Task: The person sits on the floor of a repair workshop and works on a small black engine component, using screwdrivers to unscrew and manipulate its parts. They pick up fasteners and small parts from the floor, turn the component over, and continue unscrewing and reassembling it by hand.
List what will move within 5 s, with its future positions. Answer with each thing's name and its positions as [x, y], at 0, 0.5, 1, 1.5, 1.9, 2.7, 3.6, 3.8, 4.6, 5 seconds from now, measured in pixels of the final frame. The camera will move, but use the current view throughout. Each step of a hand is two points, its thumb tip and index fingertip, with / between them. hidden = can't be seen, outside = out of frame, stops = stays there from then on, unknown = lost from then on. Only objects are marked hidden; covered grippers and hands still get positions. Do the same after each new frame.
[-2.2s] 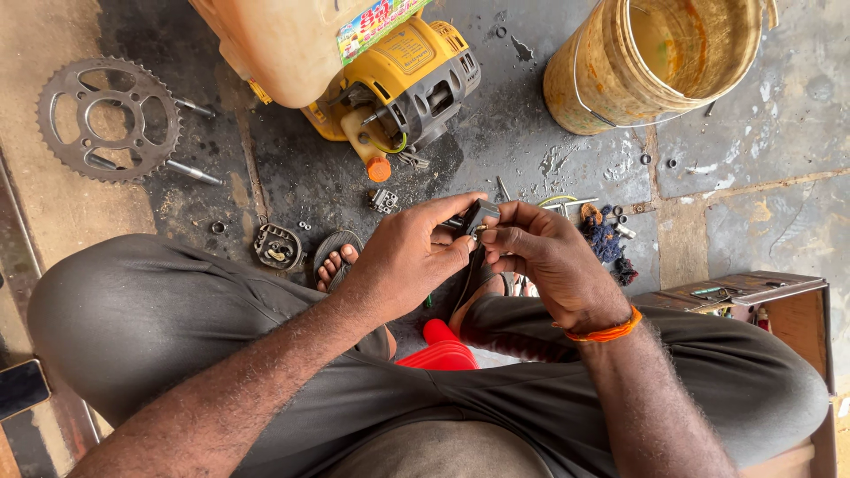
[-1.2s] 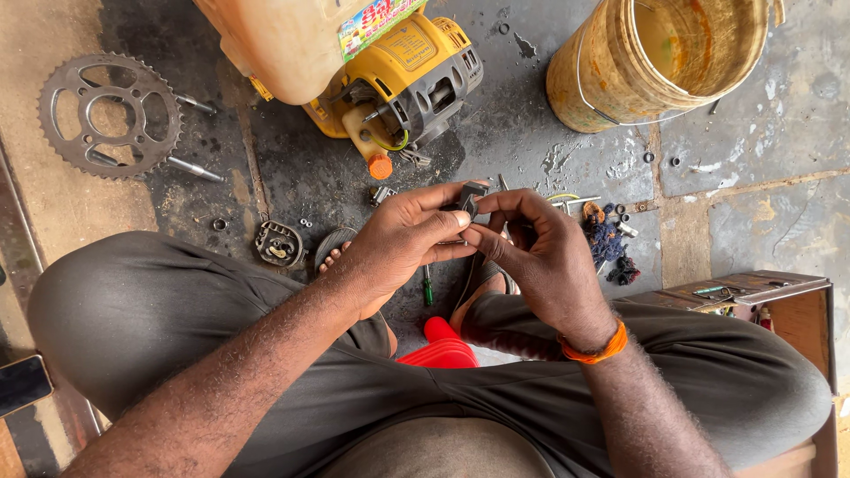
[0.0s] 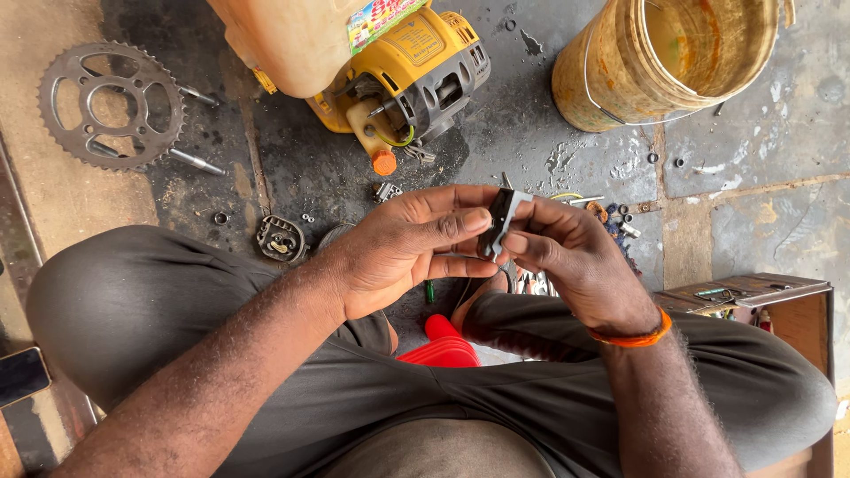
small black engine component: [502, 222] [501, 227] [502, 229] [498, 235] [499, 242] [505, 245] [513, 232] [509, 219] [471, 202] [478, 211]
left hand: [474, 217]/[508, 206] [483, 228]/[503, 215] [481, 226]/[508, 210] [471, 231]/[503, 213] [466, 242]/[500, 216] [480, 249]/[510, 222] [483, 225]/[514, 208] [481, 218]/[514, 190] [464, 204]/[498, 196] [470, 226]/[503, 202]
right hand: [512, 243]/[495, 229] [515, 245]/[499, 233] [517, 251]/[494, 230] [513, 259]/[501, 235] [513, 275]/[506, 239] [522, 276]/[516, 253] [522, 260]/[523, 232] [506, 254]/[524, 220] [534, 224]/[516, 206] [534, 215]/[526, 209]

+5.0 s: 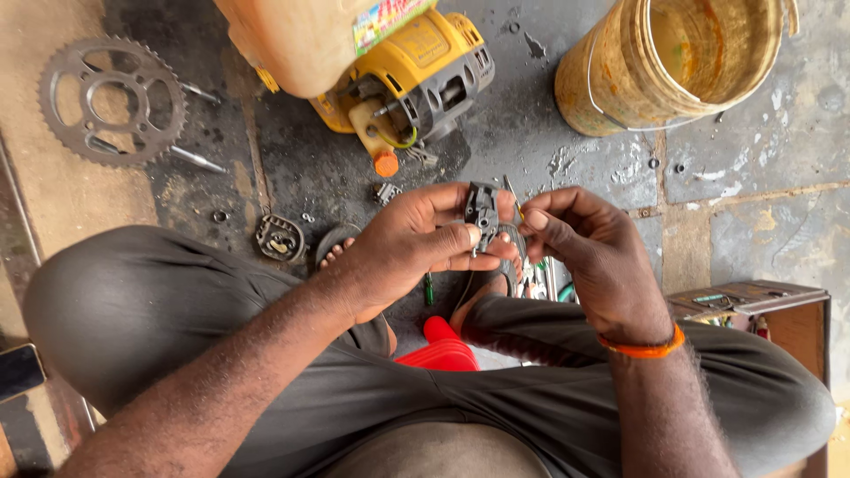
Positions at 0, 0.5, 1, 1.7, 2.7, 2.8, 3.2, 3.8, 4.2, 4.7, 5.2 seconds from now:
small black engine component: [481, 215] [466, 211] [477, 218] [472, 201] [479, 211] [479, 212] [481, 206] [470, 196] [455, 198] [453, 195] [466, 177]
long yellow screwdriver with green handle: hidden hidden hidden [522, 218] [522, 218] [522, 218] [522, 218] [522, 218] [522, 218] [522, 218] [535, 186]
left hand: [472, 230]/[506, 206] [467, 223]/[488, 200] [480, 248]/[500, 205] [458, 190]/[487, 188] [471, 218]/[486, 207] [471, 218]/[488, 204] [471, 218]/[489, 192] [463, 211]/[474, 191] [464, 218]/[468, 207] [460, 207]/[469, 190] [479, 198]/[483, 182]
right hand: [537, 220]/[529, 213] [513, 227]/[506, 215] [498, 237]/[499, 218] [537, 222]/[520, 209] [494, 230]/[497, 222] [492, 233]/[498, 223] [488, 235]/[497, 220] [518, 201]/[513, 201] [523, 208]/[532, 206] [499, 239]/[528, 228] [503, 239]/[509, 219]

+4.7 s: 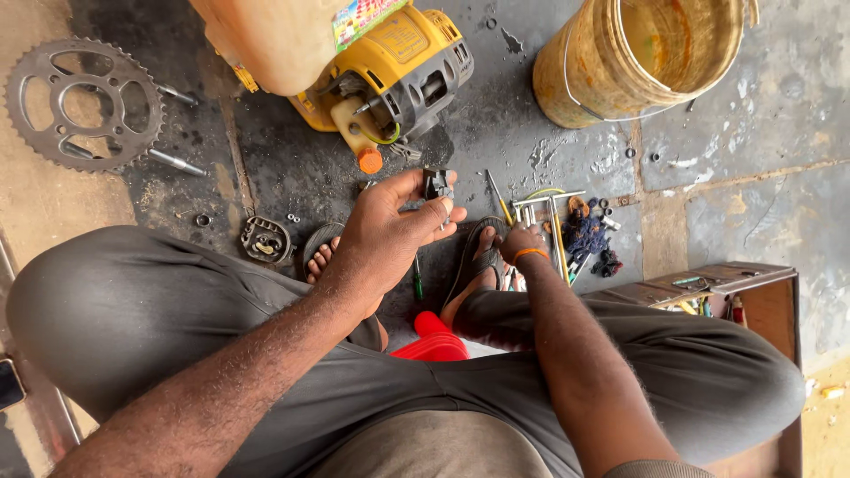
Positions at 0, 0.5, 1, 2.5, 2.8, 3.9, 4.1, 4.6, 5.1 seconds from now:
small black engine component: [438, 189] [450, 171] [447, 144] hidden hidden [437, 33] [432, 36] [429, 46] [437, 51]
long yellow screwdriver with green handle: [505, 210] [516, 178] [528, 146] hidden hidden [551, 142] [551, 141] [539, 147] [532, 163]
left hand: [446, 200]/[453, 183] [464, 191]/[467, 175] [460, 160]/[462, 152] [316, 265]/[313, 275] [290, 167]/[297, 186] [443, 63]/[430, 20] [437, 64]/[423, 15] [429, 76]/[428, 6] [435, 83]/[436, 13]
right hand: [485, 233]/[512, 221] [488, 233]/[494, 213] [499, 185]/[517, 176] [772, 144]/[758, 133] [768, 97]/[754, 89] [580, 197]/[579, 158] [575, 194]/[579, 154] [566, 203]/[570, 163] [556, 211]/[554, 183]

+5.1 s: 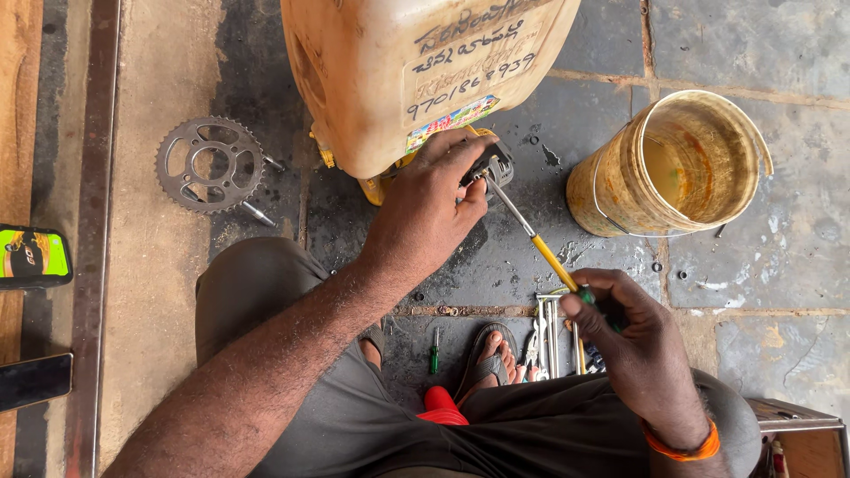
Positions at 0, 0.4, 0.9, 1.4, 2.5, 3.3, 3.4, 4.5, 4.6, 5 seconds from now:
long yellow screwdriver with green handle: [552, 262] [547, 268] [543, 265] [544, 265] [536, 259] [542, 263] [546, 269] [541, 243] [542, 243] [542, 250]
right hand: [572, 307]/[573, 282] [571, 311]/[557, 296] [568, 305]/[556, 296] [566, 306]/[555, 294] [573, 287]/[546, 283] [567, 296]/[551, 297] [581, 289]/[549, 296] [567, 283]/[549, 275] [564, 283]/[558, 266] [575, 273]/[549, 280]

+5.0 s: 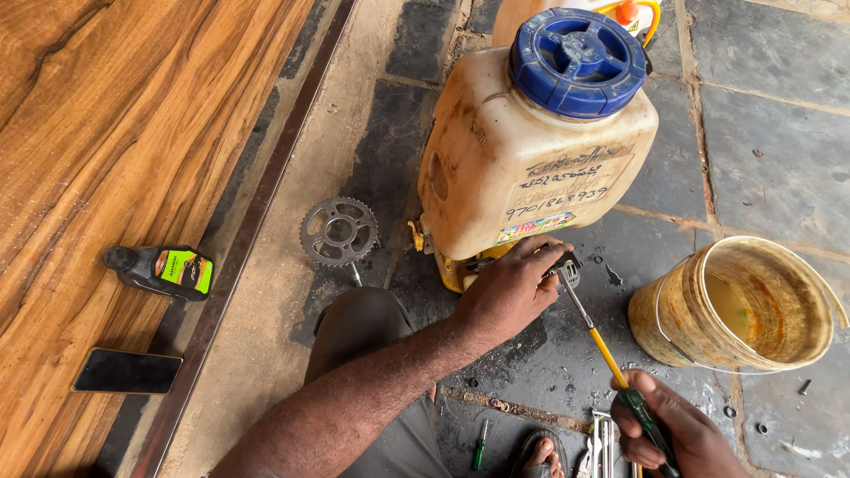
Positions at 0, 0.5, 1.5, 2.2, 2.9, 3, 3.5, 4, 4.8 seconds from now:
small black engine component: [562, 264] [560, 263] [551, 271] [551, 273] [511, 253] [510, 255] [513, 281] [471, 340] [460, 346]
long yellow screwdriver with green handle: [604, 353] [603, 352] [599, 360] [597, 363] [570, 343] [566, 347] [578, 371] [526, 440] outside
left hand: [551, 283]/[565, 249] [550, 281]/[556, 249] [544, 286]/[552, 252] [543, 291]/[552, 260] [508, 264]/[516, 253] [507, 265]/[517, 257] [501, 288]/[514, 271] [461, 351]/[476, 324] [451, 357]/[471, 332]
right hand: [637, 381]/[610, 385] [639, 389]/[606, 381] [615, 408]/[620, 388] [619, 408]/[611, 384] [592, 389]/[593, 366] [582, 399]/[593, 373] [599, 430]/[606, 383] outside/[552, 436] outside

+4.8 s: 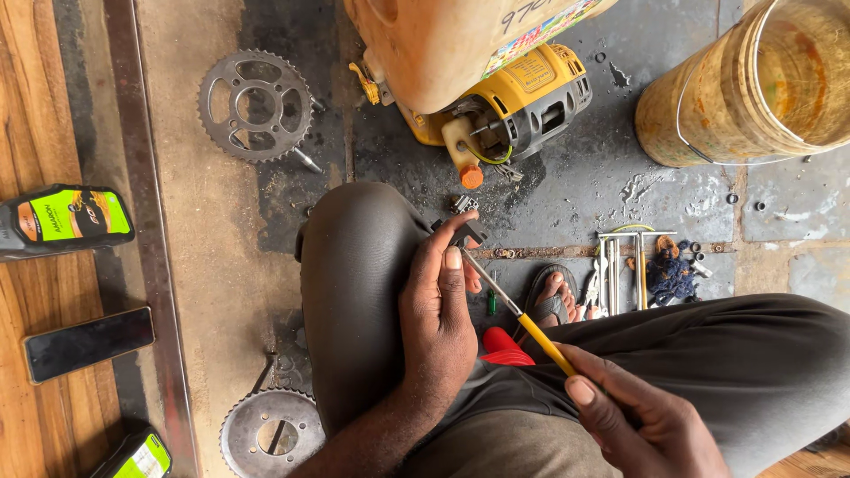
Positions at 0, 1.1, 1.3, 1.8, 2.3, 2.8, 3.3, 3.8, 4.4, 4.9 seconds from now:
small black engine component: [465, 235] [538, 264] [542, 271] [614, 241] [653, 226] [647, 213] [640, 231] [636, 238] [653, 236] [515, 337]
long yellow screwdriver with green handle: [543, 343] hidden hidden hidden [631, 302] [631, 302] [631, 302] [631, 302] [631, 302] hidden
left hand: [457, 253]/[474, 214] [514, 276]/[538, 244] [515, 271]/[542, 253] [575, 229]/[599, 216] [600, 222]/[624, 186] [610, 228]/[618, 162] [614, 231]/[630, 180] [632, 259]/[650, 197] [608, 243]/[618, 204] [538, 159]/[538, 142]
right hand: [581, 392]/[574, 355] [720, 292]/[716, 299] [706, 284]/[706, 291] outside [617, 254]/[662, 181] [622, 240]/[651, 179] [631, 250]/[636, 198] [628, 261]/[635, 221] [656, 257]/[651, 196] [594, 234]/[584, 213]

